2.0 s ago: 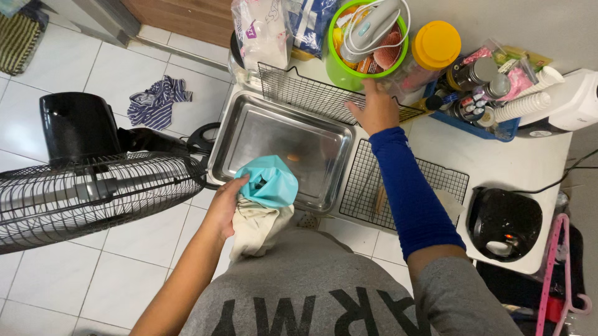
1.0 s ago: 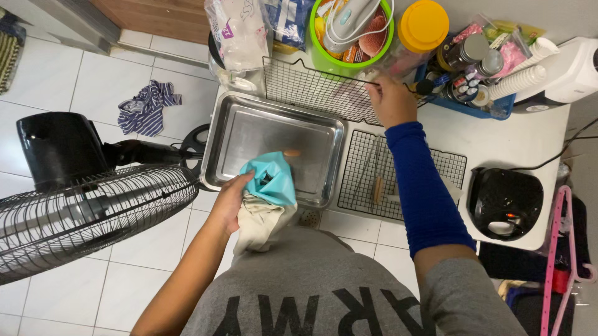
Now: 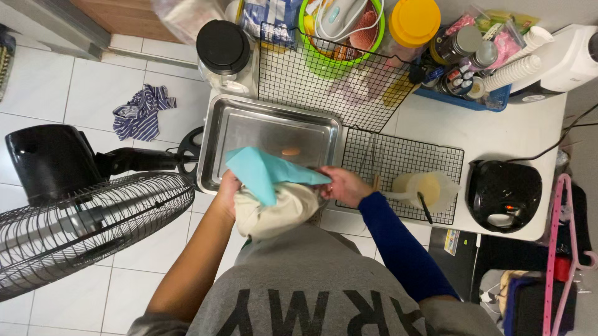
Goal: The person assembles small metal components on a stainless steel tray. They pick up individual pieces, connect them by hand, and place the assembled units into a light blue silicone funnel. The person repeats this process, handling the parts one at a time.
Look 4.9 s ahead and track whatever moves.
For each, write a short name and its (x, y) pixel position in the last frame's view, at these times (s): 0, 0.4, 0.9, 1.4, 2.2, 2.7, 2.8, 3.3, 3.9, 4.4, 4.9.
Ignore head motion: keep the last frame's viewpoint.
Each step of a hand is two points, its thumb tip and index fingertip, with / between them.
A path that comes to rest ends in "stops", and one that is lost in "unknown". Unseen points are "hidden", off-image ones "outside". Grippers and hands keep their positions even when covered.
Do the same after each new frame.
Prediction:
light blue silicone piping bag: (269, 172) (283, 164) (277, 161) (265, 150) (277, 140) (277, 142) (276, 146) (266, 152) (264, 150) (329, 123) (454, 118)
cream cloth: (274, 211) (270, 206) (274, 206) (273, 214) (276, 222) (266, 213) (258, 205) (242, 189) (244, 186) (252, 220) (276, 223)
bunch of small metal piping tips: hidden hidden hidden (245, 151) (261, 155) (264, 147) stops
left hand: (245, 161)/(258, 161) (258, 162)/(274, 172) (261, 166)/(276, 174) (258, 179)/(273, 183) (262, 187)/(275, 192) (280, 185)/(272, 169) (287, 179)/(271, 149) (288, 166)/(283, 147) (290, 169)/(281, 142) (269, 186)/(261, 168) (288, 192)/(287, 180)
right hand: (325, 166)/(311, 174) (343, 174)/(332, 180) (327, 174)/(325, 169) (286, 146)/(291, 138) (299, 130)/(306, 122) (298, 142)/(306, 132) (294, 150)/(299, 137) (276, 188)/(282, 172) (290, 162)/(285, 152) (385, 105)/(388, 99) (507, 81)/(503, 95)

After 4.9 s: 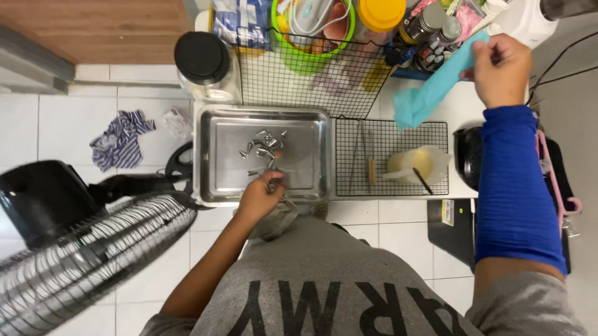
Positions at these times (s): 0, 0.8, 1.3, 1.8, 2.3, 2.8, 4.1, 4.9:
light blue silicone piping bag: (434, 91) (423, 107) stops
cream cloth: (277, 220) (302, 219) (303, 211) (343, 165) (357, 152) stops
small metal piping tip: hidden hidden hidden hidden hidden (270, 147) (269, 151) (297, 179)
left hand: (283, 188)/(280, 177) (296, 191)/(295, 182) (287, 195)/(289, 192) (256, 174)/(250, 164) (250, 151)/(240, 151) (270, 155)/(267, 146) (268, 156)/(268, 146) (297, 183)/(290, 173)
right hand: (478, 47)/(476, 61) (307, 165)/(304, 148) (296, 199)/(294, 197) (344, 138)/(355, 138) (313, 162)/(321, 134) (282, 160)/(275, 147) (289, 161)/(287, 148) (303, 184)/(302, 172)

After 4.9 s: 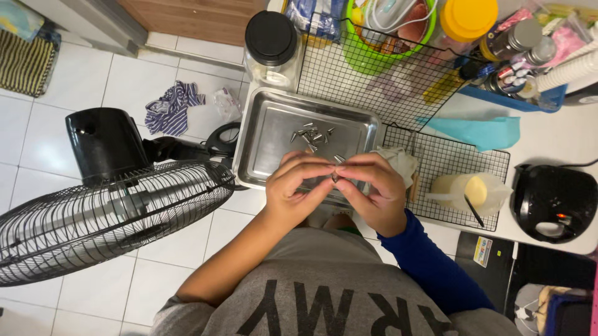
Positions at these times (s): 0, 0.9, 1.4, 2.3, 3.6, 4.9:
small metal piping tip: (335, 176) (355, 185) (356, 190) (359, 194) (364, 196) (298, 167)
left hand: (333, 180)/(329, 168) (353, 193)/(352, 176) (352, 197)/(350, 186) (356, 201)/(353, 192) (359, 201)/(361, 193) (289, 163)/(293, 160)
right hand: (339, 183)/(341, 170) (361, 186)/(354, 172) (361, 190)/(352, 175) (362, 193)/(355, 180) (366, 196)/(363, 182) (345, 160)/(346, 154)

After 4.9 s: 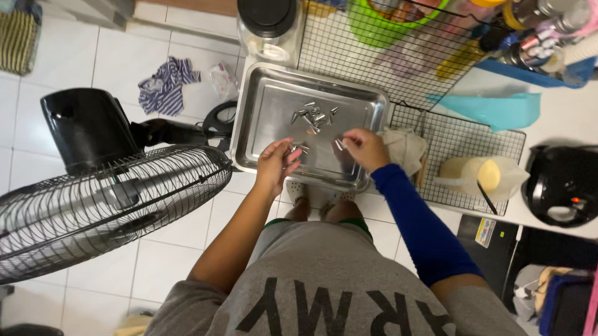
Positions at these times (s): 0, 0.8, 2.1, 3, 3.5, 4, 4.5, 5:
bunch of small metal piping tips: (314, 117) (304, 115) (304, 126) (321, 126) stops
small metal piping tip: (294, 148) (290, 149) (291, 152) (321, 139) (297, 155) (293, 155) hidden hidden
left hand: (285, 144)/(290, 142) (289, 156)/(289, 150) (294, 157)/(292, 151) (323, 148)/(320, 131) (301, 159)/(298, 154) (296, 158)/(293, 154) (303, 136)/(299, 125) (304, 144)/(300, 136)
right hand: (344, 141)/(345, 135) (309, 133)/(304, 118) (320, 124)/(312, 116) (340, 131)/(334, 132) (336, 141)/(336, 140) (333, 142)/(338, 140) (342, 153)/(342, 148) (336, 162)/(345, 158)

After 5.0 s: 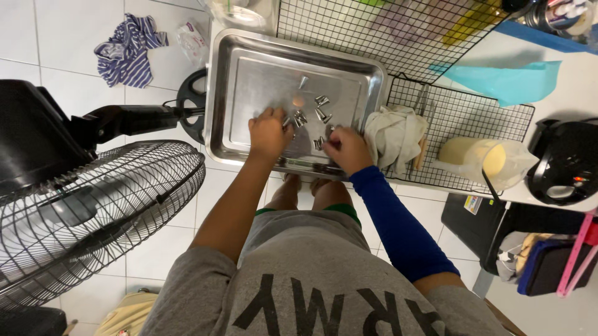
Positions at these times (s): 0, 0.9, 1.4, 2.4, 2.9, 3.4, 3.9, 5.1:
small metal piping tip: hidden (294, 138) (286, 135) (311, 143) (308, 140) (307, 139) (291, 136) (295, 139)
left hand: (288, 125)/(284, 117) (307, 135)/(306, 132) (304, 131)/(304, 131) (305, 134)/(314, 136) (299, 131)/(301, 138) (299, 130)/(304, 136) (295, 146)/(292, 144) (317, 142)/(317, 130)
right hand: (324, 146)/(334, 141) (325, 124)/(319, 123) (341, 124)/(343, 108) (327, 147)/(332, 126) (353, 134)/(356, 121) (339, 141)/(335, 133) (326, 153)/(325, 146) (318, 140)/(330, 115)

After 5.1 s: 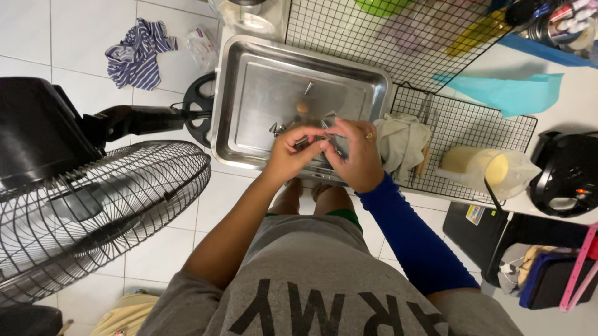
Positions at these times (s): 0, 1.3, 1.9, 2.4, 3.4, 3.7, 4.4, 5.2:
small metal piping tip: (303, 142) (293, 156) (313, 174) (307, 167) (330, 164) (332, 168) (347, 223) (357, 232)
small metal piping tip: hidden (333, 134) (338, 163) (341, 158) (353, 158) (366, 178) (361, 225) (403, 224)
left hand: (324, 146)/(325, 134) (306, 157)/(306, 147) (339, 172)/(335, 157) (338, 169)/(326, 155) (326, 175)/(329, 159) (324, 174)/(334, 163) (337, 224)/(347, 215) (351, 243)/(358, 224)
right hand: (326, 143)/(338, 119) (331, 141)/(335, 130) (338, 167)/(346, 151) (340, 166)/(354, 149) (351, 167)/(360, 143) (373, 190)/(369, 164) (372, 237)/(360, 204) (380, 227)/(373, 224)

